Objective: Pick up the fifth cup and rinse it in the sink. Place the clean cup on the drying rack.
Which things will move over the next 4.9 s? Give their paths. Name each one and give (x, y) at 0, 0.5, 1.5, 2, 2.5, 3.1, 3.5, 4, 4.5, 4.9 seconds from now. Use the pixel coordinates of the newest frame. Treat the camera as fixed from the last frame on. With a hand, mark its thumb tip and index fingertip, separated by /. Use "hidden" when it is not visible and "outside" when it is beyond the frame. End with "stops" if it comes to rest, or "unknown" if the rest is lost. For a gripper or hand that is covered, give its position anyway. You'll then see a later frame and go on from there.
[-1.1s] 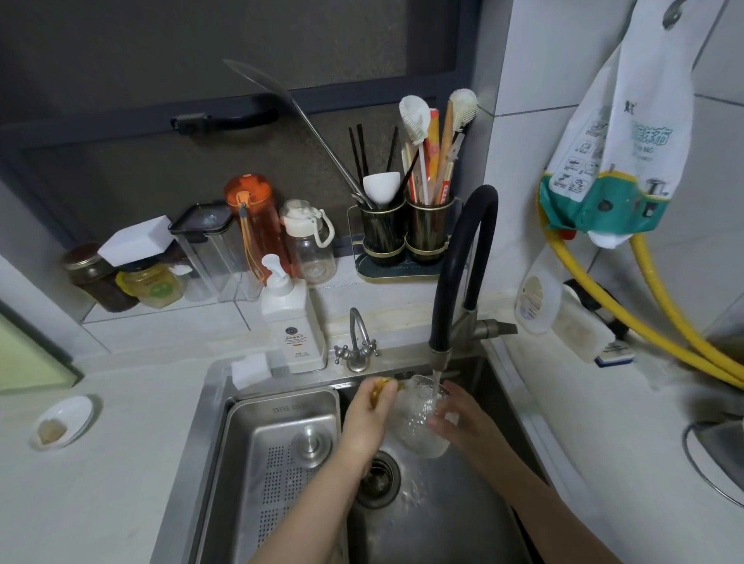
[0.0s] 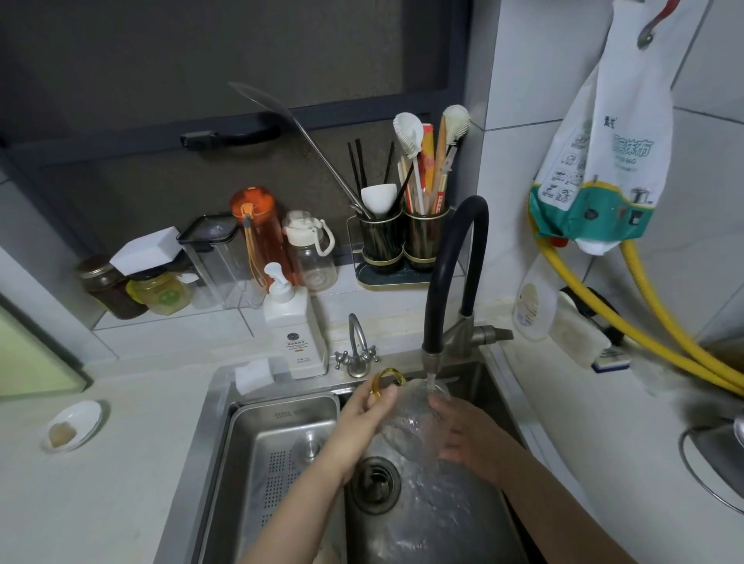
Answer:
textured glass cup with gold handle: (415, 420) (433, 410) (449, 416) (428, 460) (412, 513) (409, 532) (376, 522) outside outside outside
left hand: (403, 390)/(392, 374) (405, 402)/(400, 406) (411, 412)/(409, 421) (406, 449)/(398, 433) (396, 479)/(403, 472) (397, 513)/(402, 497) (360, 544)/(342, 509) outside outside outside
right hand: (426, 403)/(416, 403) (432, 438)/(433, 370) (471, 368)/(475, 338) (433, 447)/(434, 424) (423, 471)/(420, 468) (412, 496)/(413, 488) (375, 544)/(380, 510) outside outside outside

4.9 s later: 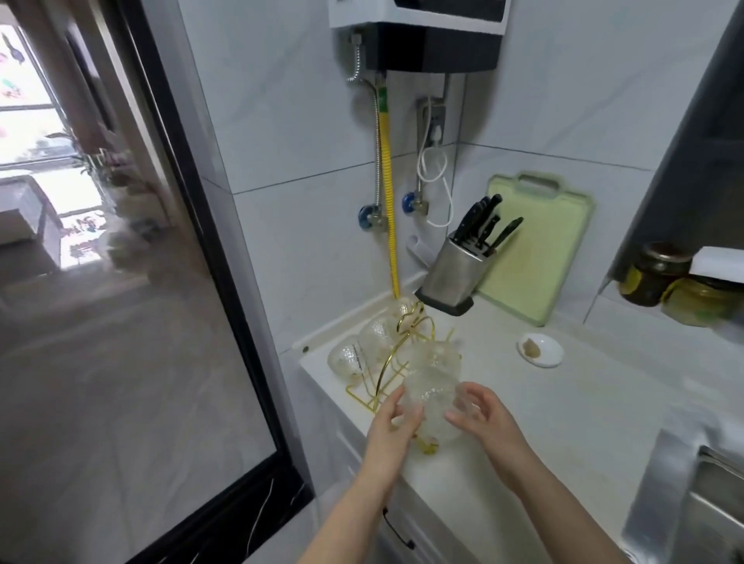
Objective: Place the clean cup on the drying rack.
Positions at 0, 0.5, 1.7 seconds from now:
textured glass cup with gold handle: (431, 402) (415, 392) (408, 388)
left hand: (425, 402)/(410, 381) (411, 390)/(393, 385) (403, 393)/(392, 387)
right hand: (445, 416)/(454, 387) (431, 397)/(435, 381) (431, 403)/(442, 400)

